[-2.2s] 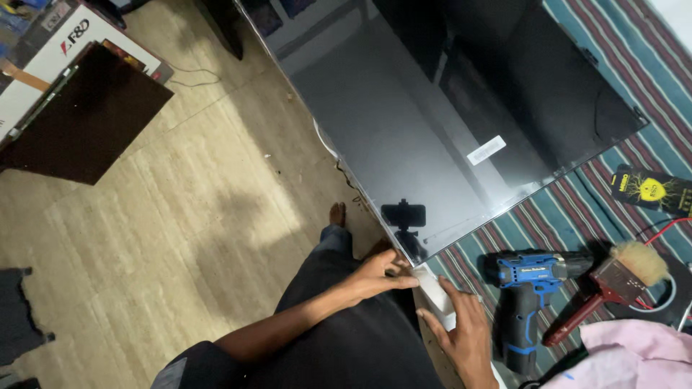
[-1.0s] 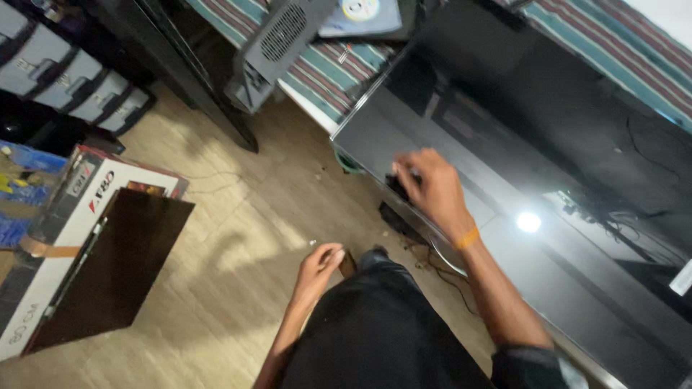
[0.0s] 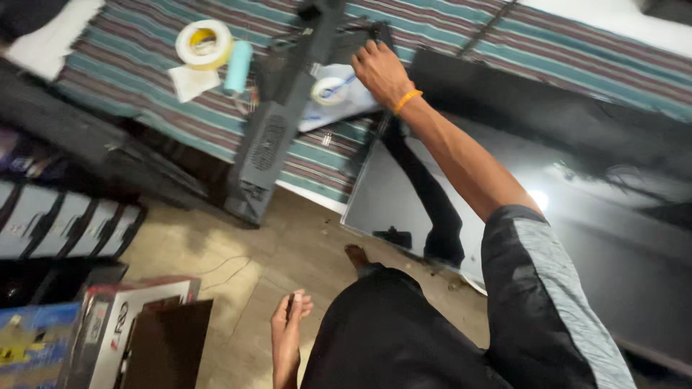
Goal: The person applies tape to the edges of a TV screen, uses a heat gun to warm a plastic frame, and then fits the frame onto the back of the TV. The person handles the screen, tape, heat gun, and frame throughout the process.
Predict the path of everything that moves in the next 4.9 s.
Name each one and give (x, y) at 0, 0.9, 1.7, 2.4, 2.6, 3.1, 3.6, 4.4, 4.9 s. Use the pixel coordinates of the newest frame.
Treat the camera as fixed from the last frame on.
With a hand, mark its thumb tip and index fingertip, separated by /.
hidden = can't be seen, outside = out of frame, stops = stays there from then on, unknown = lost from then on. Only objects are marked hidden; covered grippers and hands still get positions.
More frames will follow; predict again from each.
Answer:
blue craft knife: (339, 84) outside outside outside outside outside outside outside outside
left hand: (296, 297)/(304, 293) (632, 362)/(636, 349) (691, 377)/outside outside outside outside outside outside outside
right hand: (363, 70)/(357, 61) outside outside outside outside outside outside outside outside

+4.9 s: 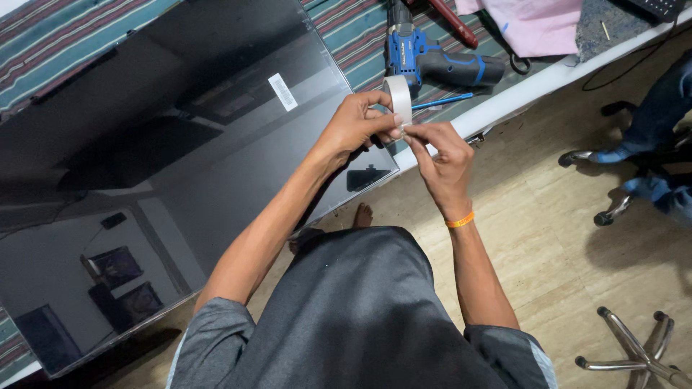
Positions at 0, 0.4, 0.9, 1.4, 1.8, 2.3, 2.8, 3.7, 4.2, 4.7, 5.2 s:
flat TV screen panel: (175, 178) (175, 178) (175, 178) (175, 178) (175, 178) (175, 178) (175, 178) (224, 189) (213, 193) (181, 202) (184, 213)
roll of clear tape: (398, 104) (407, 129) (420, 125) (433, 104) (460, 9) (472, 19) stops
left hand: (401, 119)/(398, 117) (408, 117)/(401, 131) (416, 113)/(420, 120) (422, 122)/(423, 101) (333, 161)/(336, 158) (186, 323)/(199, 320) (189, 308)/(194, 301) (223, 277)/(222, 273) (224, 273)/(224, 266) (113, 346)/(125, 326) (84, 351)/(87, 342)
right hand: (410, 136)/(411, 125) (421, 126)/(427, 125) (429, 136)/(430, 128) (439, 114)/(438, 109) (460, 26)/(465, 17) (367, 115)/(363, 112) (371, 209)/(370, 205) (279, 242)/(279, 234) (273, 238)/(274, 228) (274, 232)/(274, 228) (270, 236)/(270, 228)

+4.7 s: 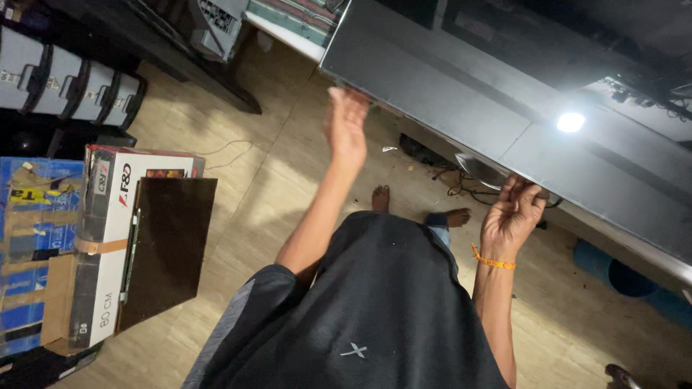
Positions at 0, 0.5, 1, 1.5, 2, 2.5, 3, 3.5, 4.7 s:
flat TV screen panel: (530, 76) (516, 87) (511, 86) (548, 107) (557, 114) (565, 111) (564, 109) (560, 114) (585, 136)
left hand: (337, 92)/(348, 87) (323, 69)/(325, 64) (326, 62)/(326, 57) (400, 122)/(404, 127) (502, 169)/(504, 162) (515, 176)/(511, 171) (503, 173)/(499, 166) (499, 173)/(497, 166) (587, 235)/(587, 225)
right hand: (539, 183)/(540, 180) (537, 183)/(540, 177) (534, 181)/(545, 174) (544, 177)/(546, 166) (541, 176)/(546, 164) (536, 176)/(537, 164) outside outside (605, 244)/(629, 245)

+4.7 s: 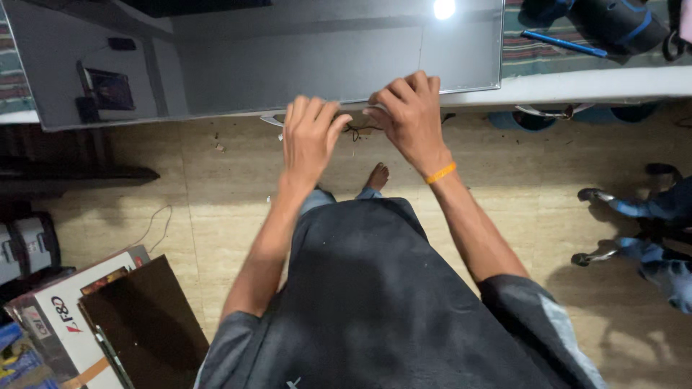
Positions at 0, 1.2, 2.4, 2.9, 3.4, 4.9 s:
flat TV screen panel: (265, 38) (280, 41) (250, 16) (235, 12) (255, 17) (242, 14)
left hand: (348, 117)/(337, 108) (368, 105)/(352, 79) (97, 129)/(19, 80) (80, 136)/(100, 139) (131, 125)/(146, 121) (122, 128)/(128, 132)
right hand: (364, 114)/(374, 104) (428, 103)/(432, 85) (450, 86)/(458, 86) (350, 116)/(351, 123) (169, 125)/(165, 115) (334, 116)/(333, 115)

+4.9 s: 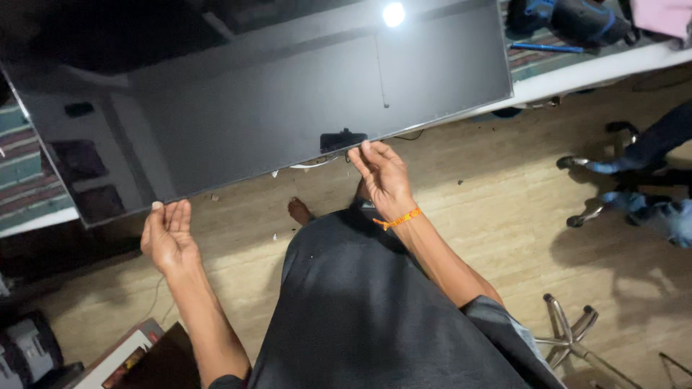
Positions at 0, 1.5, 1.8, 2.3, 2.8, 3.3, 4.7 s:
flat TV screen panel: (259, 70) (303, 31) (298, 28) (289, 38) (292, 41) (270, 55) (256, 35)
left hand: (157, 205)/(162, 208) (86, 209)/(81, 208) (65, 212)/(86, 213) (174, 196)/(189, 198) (322, 154)/(329, 155) (199, 203)/(206, 208) outside
right hand: (372, 146)/(370, 146) (516, 74)/(513, 70) (516, 72)/(514, 74) (479, 91)/(468, 105) (350, 145)/(346, 148) (463, 113)/(461, 116) (293, 122)/(324, 109)

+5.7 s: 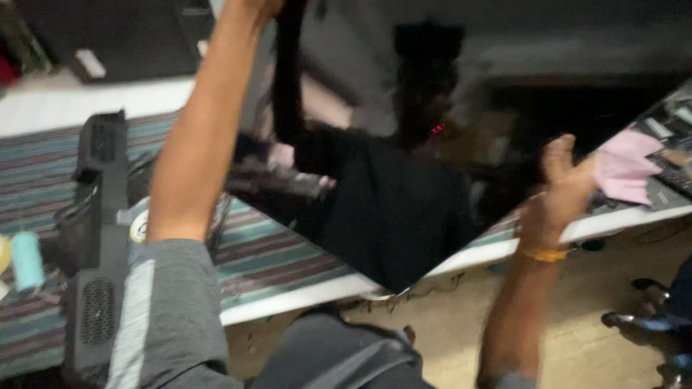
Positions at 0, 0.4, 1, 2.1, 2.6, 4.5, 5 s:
flat TV screen panel: (432, 97) (462, 128) (385, 176) (380, 199) stops
long black plastic frame strip: (258, 103) (258, 103) (258, 103) (228, 172) (239, 162) hidden (454, 370)
paintbrush with red handle: hidden hidden hidden hidden hidden (558, 135) (557, 119)
right hand: (552, 142)/(565, 141) (521, 49)/(530, 52) (366, 109)/(376, 110) (410, 155)/(411, 150) (382, 234)/(381, 227) (550, 122)/(542, 119) (548, 115)/(540, 119)

